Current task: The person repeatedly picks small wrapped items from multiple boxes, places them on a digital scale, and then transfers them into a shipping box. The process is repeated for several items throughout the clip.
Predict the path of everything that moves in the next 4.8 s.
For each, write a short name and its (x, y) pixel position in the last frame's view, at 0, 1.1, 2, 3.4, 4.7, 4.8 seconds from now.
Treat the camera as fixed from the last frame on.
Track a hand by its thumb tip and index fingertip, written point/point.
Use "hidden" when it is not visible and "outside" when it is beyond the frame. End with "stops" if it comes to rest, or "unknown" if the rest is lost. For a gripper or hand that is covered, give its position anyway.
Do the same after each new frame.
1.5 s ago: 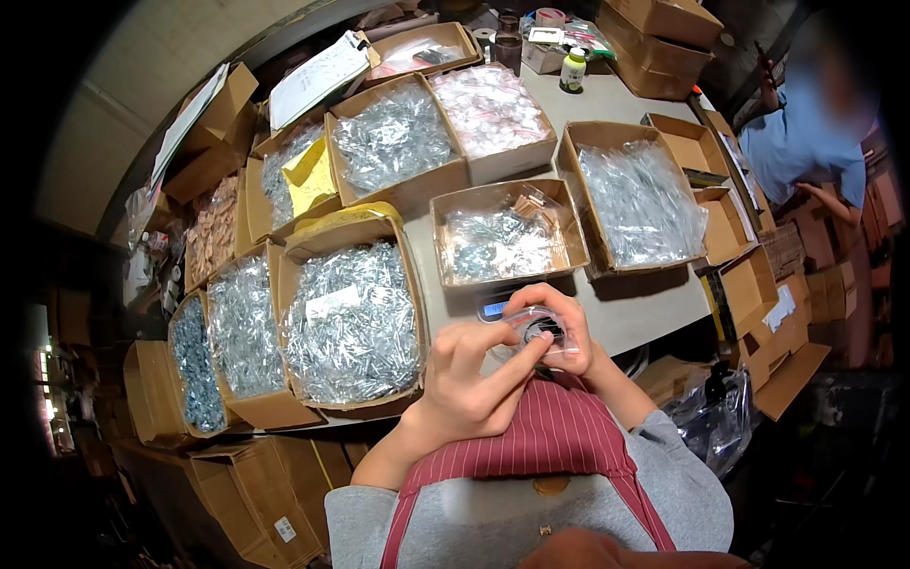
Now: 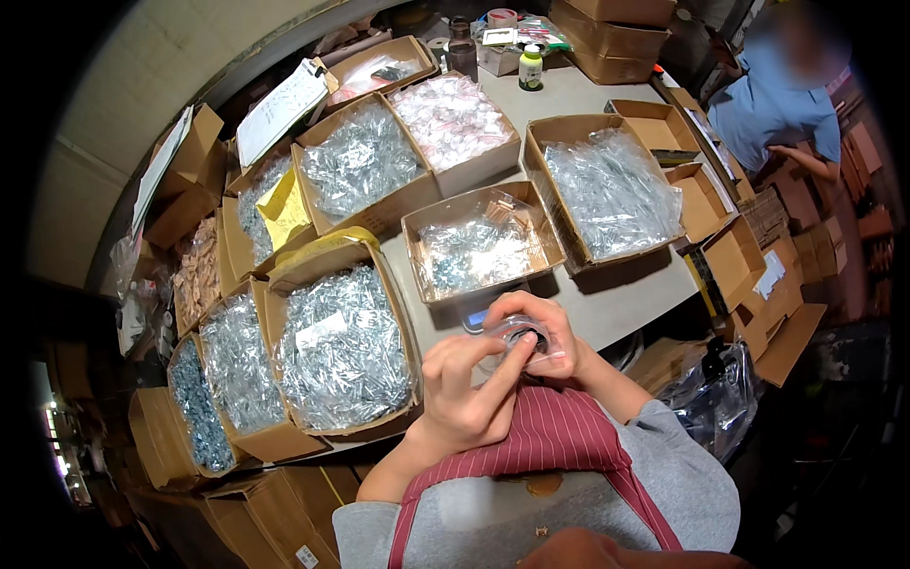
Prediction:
clear zip bag of gray parts: (523, 341) (507, 349) (480, 356) (462, 362) (423, 302) (425, 297)
small bag of wooden dowels: (513, 216) (513, 216) (513, 216) (513, 216) (484, 198) (465, 251)
left hand: (505, 379)/(530, 343) (478, 346)/(474, 337) (468, 348)/(468, 341) (430, 344)/(426, 340) (419, 305)/(426, 286) (423, 302)/(427, 281)
right hand: (513, 360)/(495, 319) (512, 360)/(490, 320) (491, 353)/(494, 342) (502, 350)/(504, 345) (499, 213)/(505, 207) (469, 261)/(466, 251)

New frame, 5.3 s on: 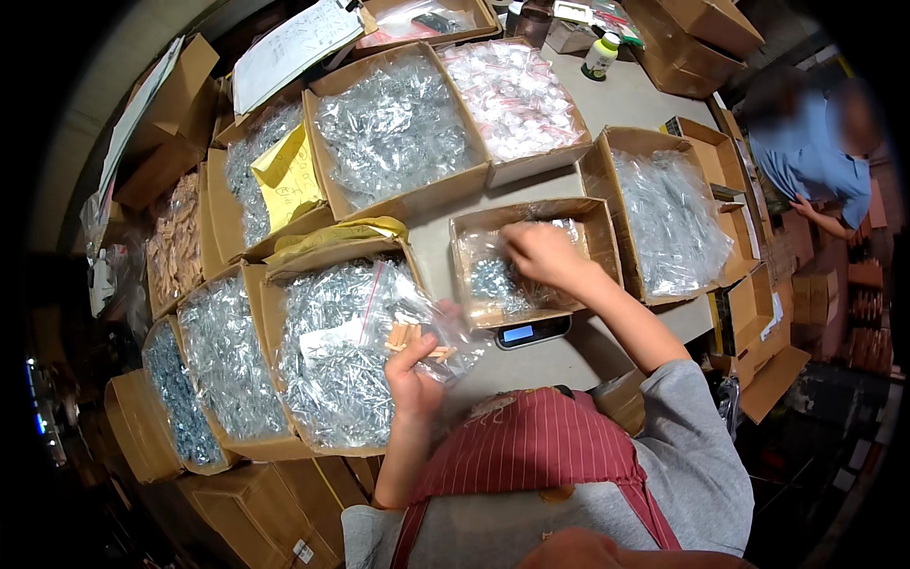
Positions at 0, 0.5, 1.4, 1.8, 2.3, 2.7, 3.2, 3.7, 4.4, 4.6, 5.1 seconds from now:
clear zip bag of gray parts: (439, 341) (432, 359) (444, 366) (451, 358) (458, 372) (460, 371) (471, 375) (461, 373) (457, 357) (462, 361) (457, 354)
small bag of wooden dowels: (412, 340) (405, 338) (406, 345) (402, 337) (404, 341) (402, 335) (416, 352) (394, 346) (392, 328) stops
small bag of bluish metal fittings: (492, 277) (492, 277) (486, 279) (507, 241) (442, 338) (443, 332) (446, 344) (424, 343) (430, 334) (441, 341) (444, 334)
small clear bag of short screws: hidden hidden hidden (517, 299) (517, 299) (517, 299) (517, 299) (517, 299) (511, 267) (509, 258) (556, 260)
left hand: (426, 337)/(436, 302) (411, 346)/(428, 312) (413, 358)/(432, 309) (417, 346)/(426, 307) (424, 361)/(441, 314) (427, 349)/(436, 311) (442, 372)/(461, 333) (408, 375)/(436, 335) (412, 344)/(428, 314) (413, 343)/(432, 315) (403, 332)/(433, 300)
right hand: (511, 248)/(508, 234) (497, 241)/(500, 226) (492, 296)/(489, 261) (521, 249)/(538, 250) (555, 284)/(562, 269) (539, 289)/(571, 256) (524, 347)/(515, 323) (544, 292)/(549, 281) (534, 267)/(520, 251) (511, 284)/(507, 267) (535, 267)/(537, 222)

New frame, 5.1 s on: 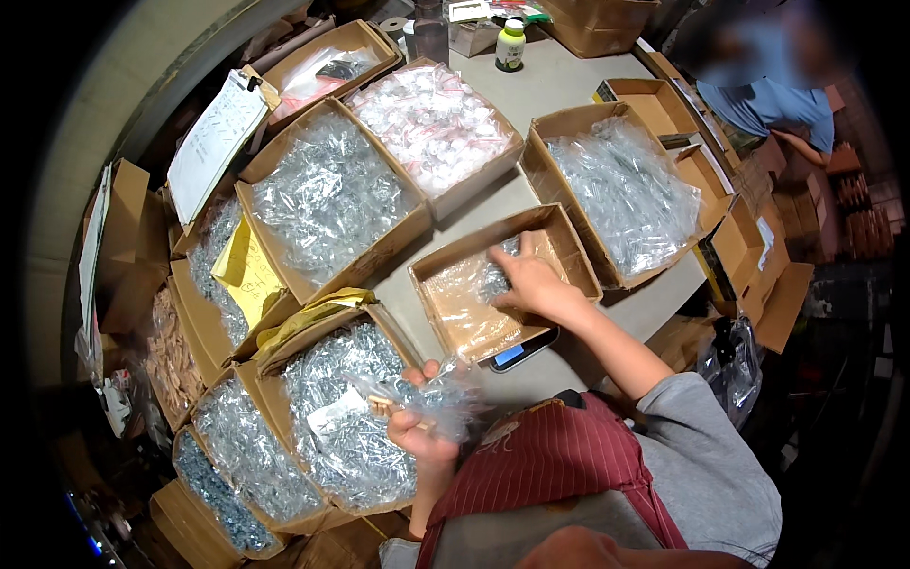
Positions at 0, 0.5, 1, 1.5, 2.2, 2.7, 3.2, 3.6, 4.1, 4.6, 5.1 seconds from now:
shallow cardboard tray: (505, 283) (505, 283) (505, 283) (505, 283) (505, 283) (505, 283) (504, 284) (496, 299) stops
clear zip bag of gray parts: (449, 417) (445, 425) (446, 425) (448, 424) (447, 422) (451, 418) (457, 410) (498, 282) (517, 340) stops
small bag of wooden dowels: (382, 405) (379, 409) (384, 409) (387, 405) (389, 408) (393, 403) (413, 399) hidden hidden hidden hidden
small bag of bluish metal fittings: (434, 398) (437, 401) (438, 403) (438, 397) (436, 396) (439, 391) (461, 363) (478, 338) (501, 306) stops
small bag of long silver screws: (500, 270) (552, 240) (514, 296) (507, 296) (605, 262) (606, 276) (502, 283) hidden hidden hidden hidden
small clear bag of short screws: (521, 288) (578, 279) hidden hidden (622, 297) (622, 309) hidden hidden hidden hidden hidden
left hand: (394, 412)/(412, 373) (402, 420)/(410, 384) (403, 423)/(412, 386) (404, 418)/(413, 384) (405, 417)/(413, 382) (409, 412)/(416, 376) (438, 403)/(435, 365) (506, 321)/(478, 277) (389, 426)/(377, 407) (394, 465)/(389, 450) (405, 462)/(395, 446)
right hand: (505, 299)/(493, 253) (558, 265)/(536, 225) (513, 311)/(472, 265) (522, 301)/(491, 292) (607, 300)/(590, 248) (605, 308)/(598, 260) (556, 344)/(530, 334) (556, 354)/(543, 351) (663, 314)/(661, 308) (651, 317)/(648, 308) (625, 316)/(619, 309)

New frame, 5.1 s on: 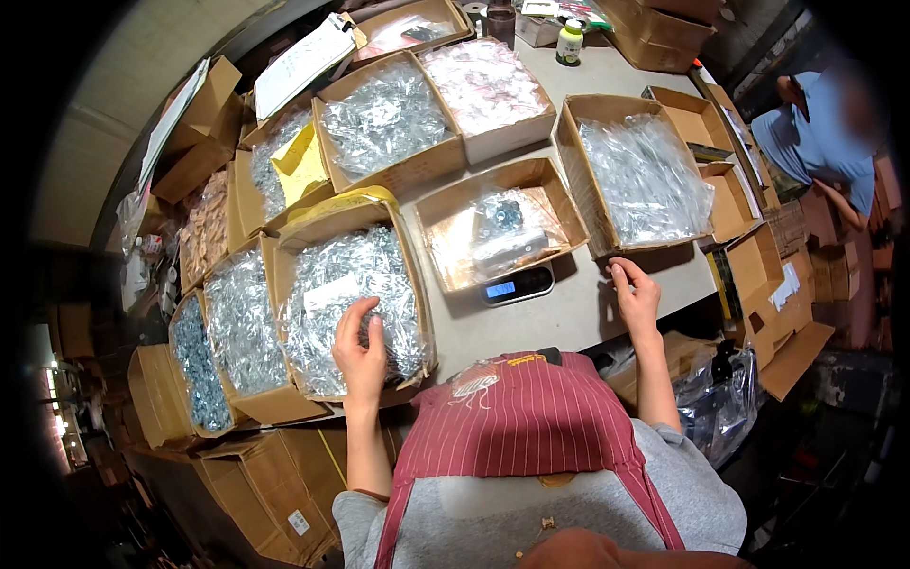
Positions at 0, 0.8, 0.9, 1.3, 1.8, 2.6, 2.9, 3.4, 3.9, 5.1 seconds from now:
shallow cardboard tray: (500, 225) (500, 225) (500, 225) (501, 224) (507, 235) (748, 94) (734, 92) (760, 75) (522, 193) (500, 213)
left hand: (375, 318)/(373, 302) (388, 317)/(368, 295) (388, 317)/(368, 295) (388, 314)/(359, 292) (392, 309)/(379, 288) (430, 278)/(403, 252) (433, 275)/(404, 250) (428, 273)/(408, 249) (349, 294)/(322, 260) (195, 172)/(199, 170)
right hand: (617, 267)/(614, 262) (601, 248)/(588, 256) (600, 244)/(584, 253) (592, 224)/(563, 238) (582, 277)/(566, 263) (772, 153)/(769, 151) (728, 125)/(763, 115) (777, 126)/(793, 133) (602, 211)/(603, 201) (591, 301)/(586, 303)

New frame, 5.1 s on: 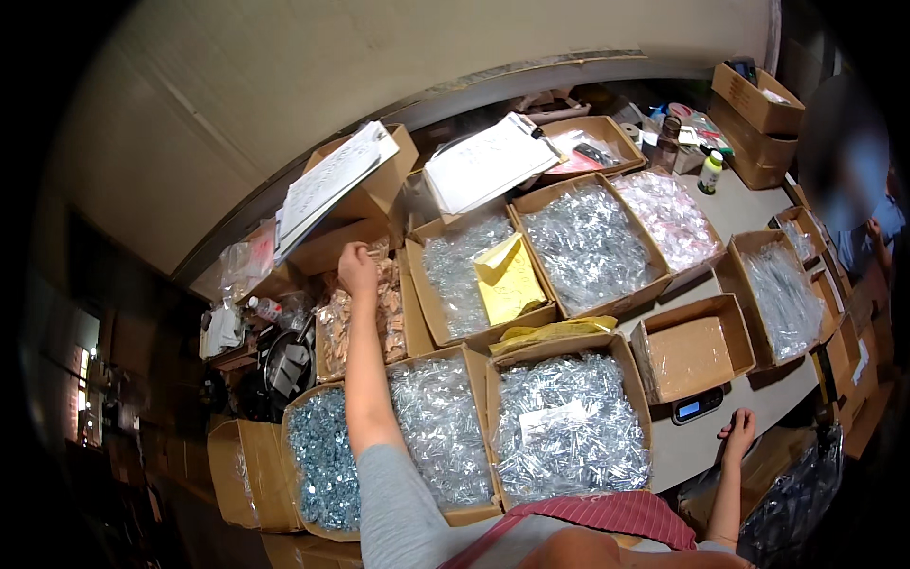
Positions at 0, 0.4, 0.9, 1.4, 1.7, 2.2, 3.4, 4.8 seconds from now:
small bag of wooden dowels: (375, 253) (397, 258) (430, 266) hidden hidden hidden hidden (528, 320)
left hand: (362, 249)/(365, 249) (432, 259)/(427, 261) (422, 238)/(424, 238) (437, 254)/(442, 252) (464, 270)/(463, 270) (438, 281)/(431, 284) (464, 249)/(456, 253) (524, 270)/(536, 288)
right hand: (742, 409)/(738, 411) (741, 404)/(740, 403) (741, 409)/(740, 404) (814, 344)/(812, 338) (814, 310)/(810, 309) (805, 305)/(803, 303) (815, 231)/(817, 230) (816, 279)/(812, 278)

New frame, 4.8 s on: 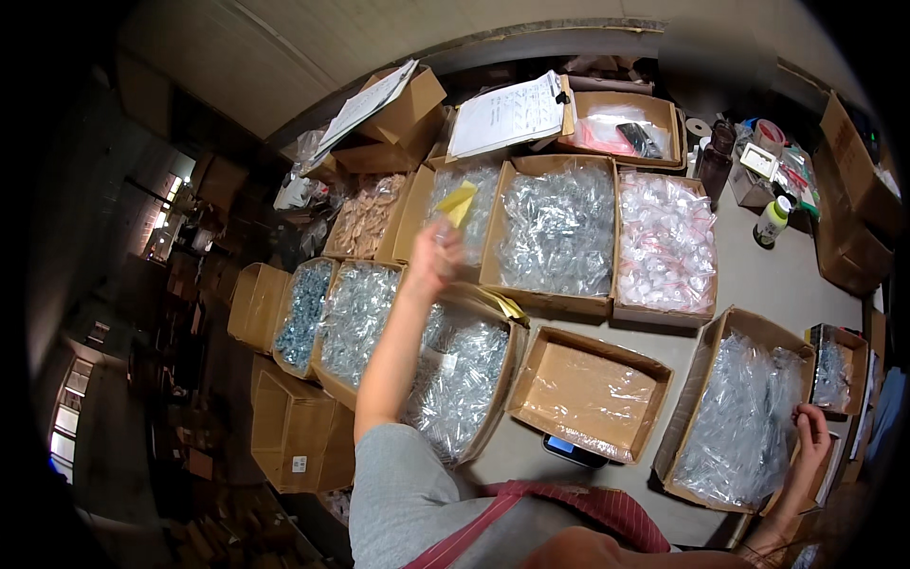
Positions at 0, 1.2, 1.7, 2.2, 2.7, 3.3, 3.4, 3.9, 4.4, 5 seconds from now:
small bag of wooden dowels: (449, 256) (623, 407) (623, 407) (623, 407) (623, 407) (623, 407) (623, 407) hidden hidden hidden
small zip bag of white caps: hidden (641, 193) (644, 252) (593, 378) hidden hidden hidden hidden hidden hidden
small clear bag of thin metal parts: hidden hidden hidden (757, 342) (781, 356) hidden hidden hidden hidden hidden
small bag of long silver screws: hidden hidden hidden hidden hidden (402, 408) (394, 413) (586, 390) (566, 398) (574, 372)
small bag of bluish metal fittings: hidden hidden hidden hidden hidden hidden hidden hidden (289, 344) (334, 348)
left hand: (443, 214)/(442, 232) (646, 203)/(647, 193) (643, 255)/(656, 251) (528, 360)/(538, 352) (404, 400)/(396, 385) (416, 401)/(416, 396) (402, 407)/(404, 403) (367, 371)/(360, 365) (299, 348)/(291, 344) (328, 338)/(340, 328)
right hand: (804, 417)/(802, 411) (771, 414)/(782, 396) (787, 416)/(787, 405) (748, 354)/(756, 347) (799, 357)/(796, 345) (467, 403)/(469, 384) (414, 418)/(420, 389) (588, 389)/(599, 369) (565, 400)/(573, 383) (534, 386)/(538, 382)

